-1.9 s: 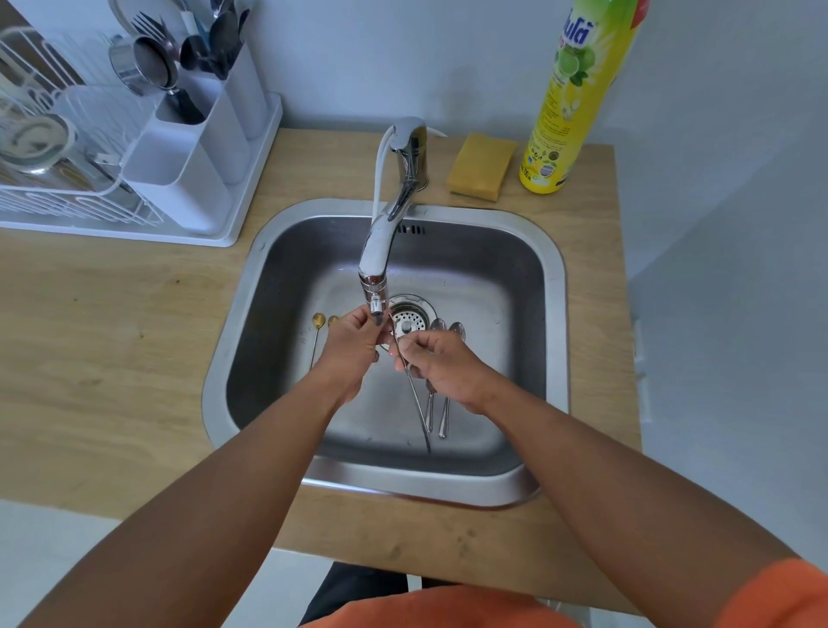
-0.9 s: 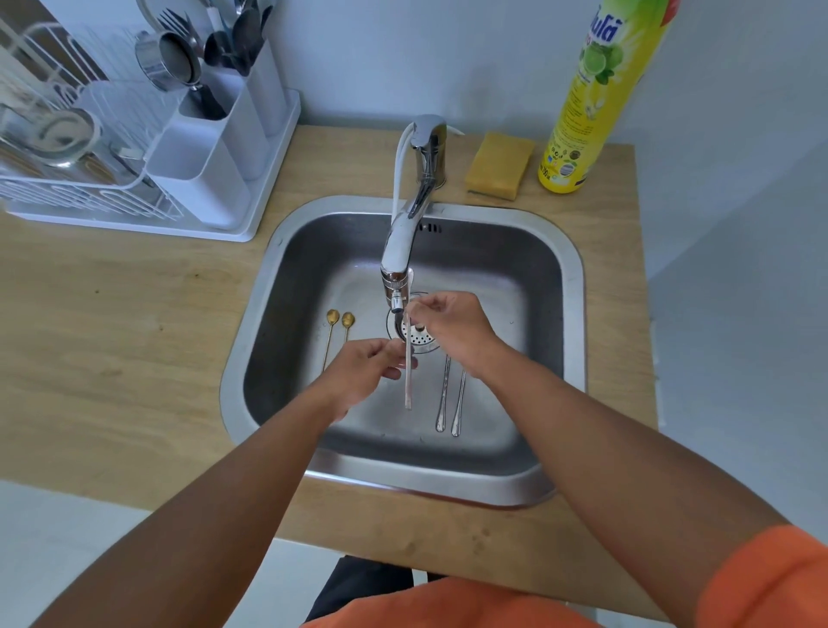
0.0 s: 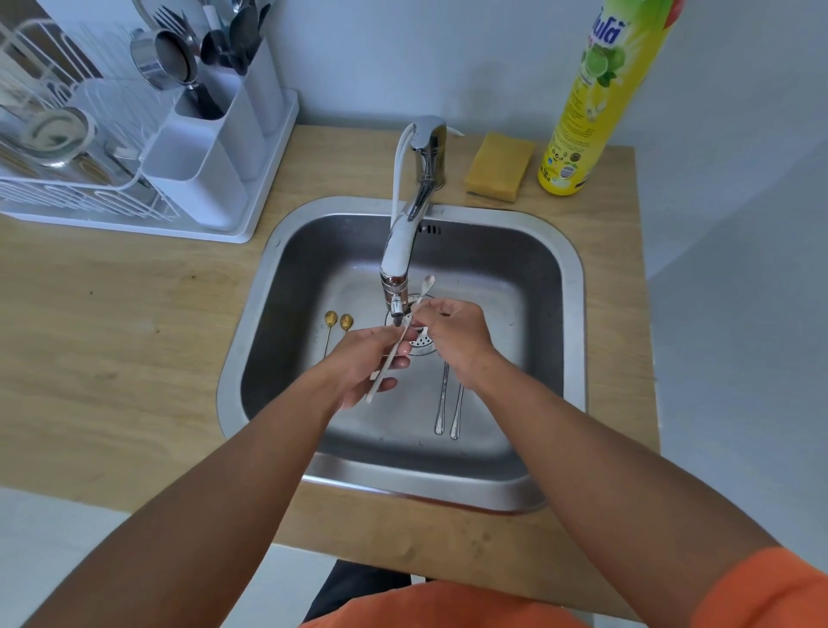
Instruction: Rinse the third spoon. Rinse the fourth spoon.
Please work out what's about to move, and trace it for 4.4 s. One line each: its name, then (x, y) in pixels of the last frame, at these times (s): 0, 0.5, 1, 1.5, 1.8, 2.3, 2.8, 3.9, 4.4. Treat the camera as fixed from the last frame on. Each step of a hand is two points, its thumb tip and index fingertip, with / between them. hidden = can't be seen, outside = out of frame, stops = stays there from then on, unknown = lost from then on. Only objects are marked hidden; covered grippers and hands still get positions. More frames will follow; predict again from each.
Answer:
slim silver stirring spoon: (400, 339) (410, 342) (417, 339) (420, 357) (453, 344) (479, 393) (477, 403) stops
gold spoon with flower end: (345, 328) (345, 328) (345, 328) (345, 328) (345, 328) (345, 328) (350, 348) (402, 355) (427, 378)
left hand: (402, 327)/(417, 341) (409, 333)/(408, 345) (404, 343)/(416, 360) (415, 350)/(420, 360) (410, 384)/(414, 393) (339, 359)/(335, 349) (338, 370)/(333, 376) (395, 385)/(384, 398) (400, 352)/(393, 368)
right hand: (415, 313)/(412, 317) (411, 315)/(412, 318) (418, 307)/(419, 312) (418, 321)/(418, 328) (460, 316)/(453, 322) (487, 360)/(481, 362) (489, 358)/(487, 359) (416, 351)/(420, 368) (415, 350)/(414, 364)

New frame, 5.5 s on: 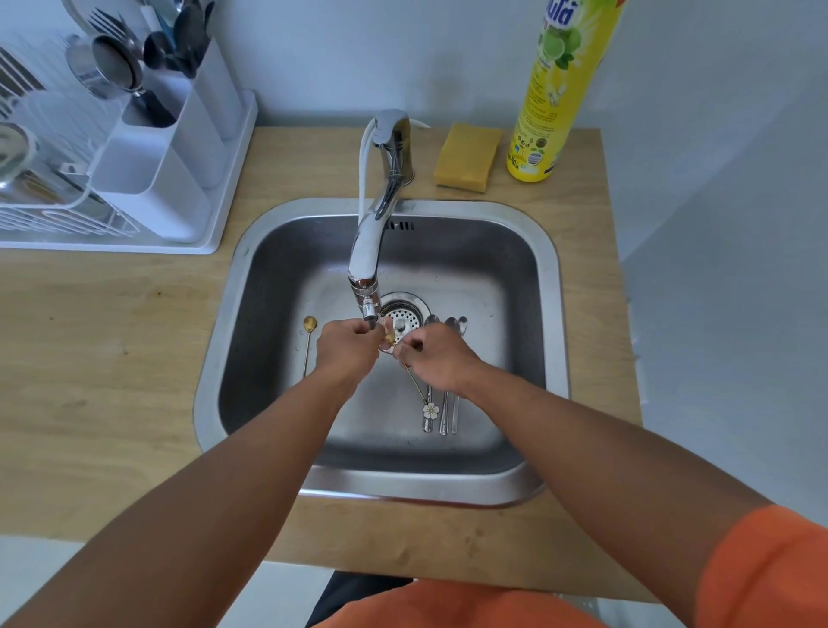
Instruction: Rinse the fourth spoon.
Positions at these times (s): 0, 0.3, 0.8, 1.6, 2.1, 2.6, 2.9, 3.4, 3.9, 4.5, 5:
gold spoon with flower end: (409, 372) (412, 371) (418, 372) (411, 367) (417, 365) (418, 365) (417, 363) (399, 379) (388, 343) (386, 343) (387, 335)
left hand: (379, 322)/(383, 337) (392, 334)/(390, 336) (388, 332)/(394, 335) (383, 322)/(404, 328) (385, 312)/(392, 332) (387, 312)/(388, 332) (387, 333)/(389, 333) (378, 321)/(382, 339) (385, 340)/(399, 352) (386, 333)/(395, 346) (383, 351)/(387, 362)
right hand: (398, 348)/(403, 367) (403, 347)/(407, 366) (407, 347)/(411, 365) (401, 343)/(403, 362) (402, 341)/(403, 360) (402, 341)/(405, 360) (404, 337)/(405, 359) (390, 350)/(392, 368) (386, 317)/(388, 324) stops

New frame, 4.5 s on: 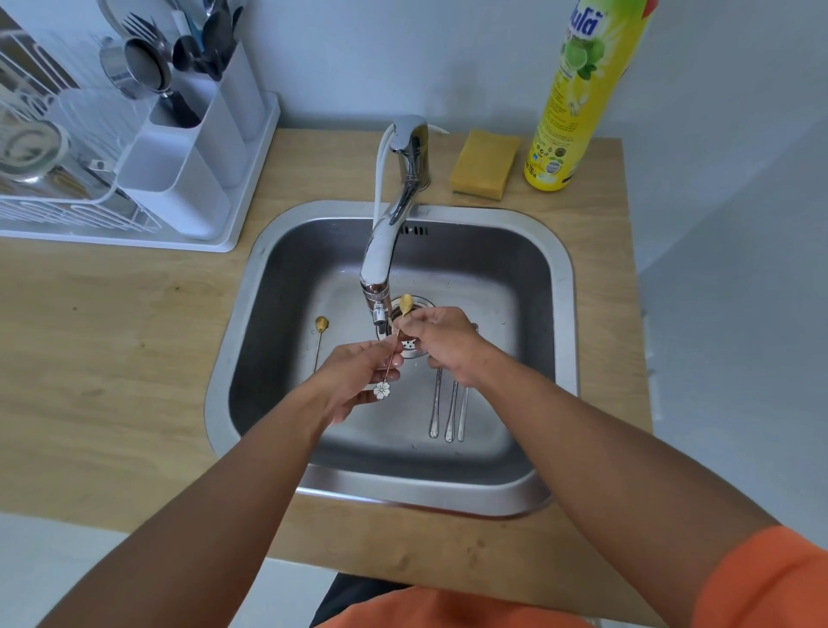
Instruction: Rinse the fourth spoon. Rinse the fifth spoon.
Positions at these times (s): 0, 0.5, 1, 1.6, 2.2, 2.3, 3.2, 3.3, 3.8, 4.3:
gold spoon with flower end: (395, 347) (396, 340) (407, 323) (397, 349) (397, 351) (398, 342) (477, 380) (476, 380) (479, 349) (479, 349)
gold spoon with flower end: (317, 355) (317, 355) (317, 355) (317, 355) (317, 355) (317, 355) (316, 358) (320, 361) (349, 368) (397, 374)
left hand: (396, 337)/(403, 351) (391, 355)/(395, 366) (393, 360)/(406, 369) (405, 360)/(407, 369) (402, 358)/(413, 368) (400, 357)/(412, 368) (311, 381)/(302, 385) (313, 383)/(301, 386) (349, 381)/(343, 396) (396, 388)/(395, 409)
right hand: (396, 322)/(398, 329) (393, 325)/(395, 328) (403, 304)/(401, 309) (396, 331)/(395, 339) (405, 331)/(398, 339) (409, 324)/(401, 331) (489, 367)/(484, 371) (487, 365)/(486, 368) (461, 344)/(460, 352) (394, 361)/(392, 365)

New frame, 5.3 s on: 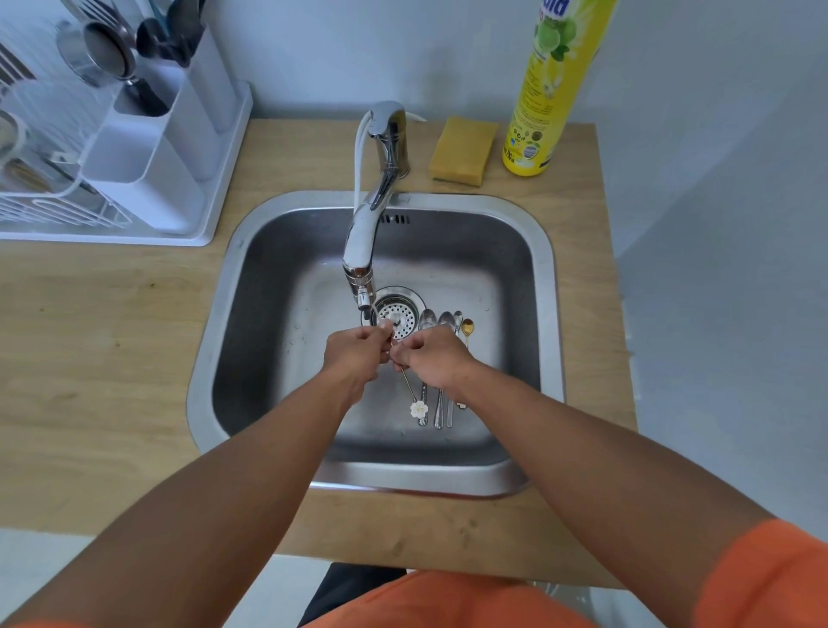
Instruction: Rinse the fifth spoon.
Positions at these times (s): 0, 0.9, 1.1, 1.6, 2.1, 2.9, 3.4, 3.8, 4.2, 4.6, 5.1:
gold spoon with flower end: (404, 372) (411, 362) (412, 358) (407, 357) (407, 353) (403, 359) (392, 360) (379, 336) (374, 341) (383, 318) (391, 318)
left hand: (390, 319)/(391, 336) (386, 325)/(392, 328) (389, 323)/(389, 329) (371, 310)/(392, 317) (389, 321)/(387, 325) (381, 326)/(386, 319) (363, 309)/(373, 316) (371, 335)/(385, 348) (375, 333)/(385, 342) (373, 338)/(385, 349) (391, 338)/(393, 350)
right hand: (394, 350)/(396, 366) (402, 342)/(404, 360) (400, 340)/(403, 359) (394, 336)/(393, 348) (397, 334)/(395, 351) (394, 337)/(389, 353) (385, 336)/(381, 347) (379, 312)/(381, 323) (373, 316)/(375, 325) (389, 294)/(384, 301) (391, 288)/(390, 295)

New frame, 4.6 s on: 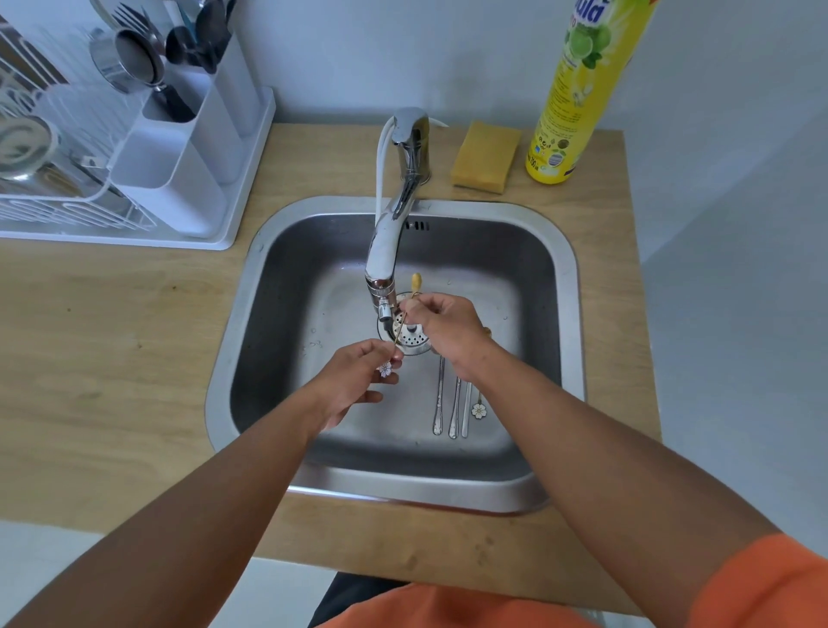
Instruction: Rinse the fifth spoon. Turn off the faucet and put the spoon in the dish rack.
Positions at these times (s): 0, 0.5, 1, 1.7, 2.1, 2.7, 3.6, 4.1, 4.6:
gold spoon with flower end: (401, 326) (409, 326) (393, 350) (411, 315) (408, 337) (448, 348) (492, 361) (493, 354) (493, 354)
left hand: (390, 346)/(402, 357) (408, 346)/(410, 359) (399, 343)/(401, 358) (399, 334)/(408, 347) (404, 353)/(409, 364) (403, 371)/(406, 375) (353, 364)/(351, 375) (323, 169)/(325, 168) (365, 141)/(400, 129)
right hand: (407, 302)/(402, 309) (410, 295)/(409, 303) (400, 319)/(400, 328) (412, 295)/(413, 302) (415, 312)/(413, 317) (458, 338)/(450, 346) (498, 376)/(498, 369) (471, 396)/(471, 391) (469, 409)/(469, 410)

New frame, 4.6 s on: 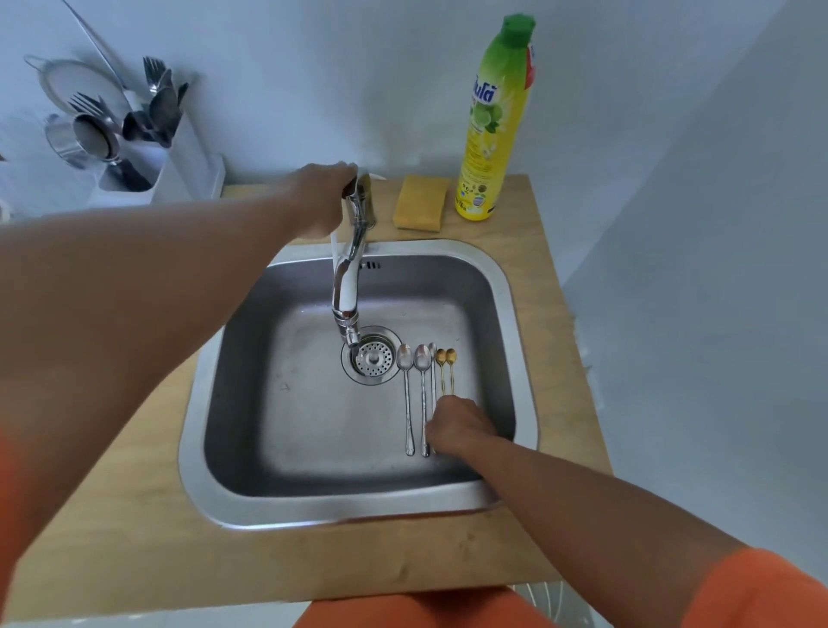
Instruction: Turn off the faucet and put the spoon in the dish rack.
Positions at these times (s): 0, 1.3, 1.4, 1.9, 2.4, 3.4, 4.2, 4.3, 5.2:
long silver teaspoon: (408, 399) (408, 399) (408, 398) (407, 407) (335, 383) (59, 207) (92, 246) stops
long silver teaspoon: (424, 400) (424, 400) (424, 400) (424, 400) (418, 398) (211, 338) (78, 163) (89, 191) (127, 201)
left hand: (317, 197)/(346, 185) (402, 391)/(394, 410) (406, 390)/(398, 409) (409, 395)/(398, 405) (327, 376)/(328, 385) (41, 201)/(39, 209) (95, 272)/(84, 299) (107, 293)/(94, 316) (263, 329)/(260, 341)
right hand: (437, 425)/(437, 426) (433, 395)/(438, 400) (437, 394)/(441, 399) (433, 389)/(438, 394) (425, 395)/(423, 395) (220, 342)/(233, 349) (83, 139)/(93, 152) (90, 165)/(96, 177) (333, 403)/(342, 407)

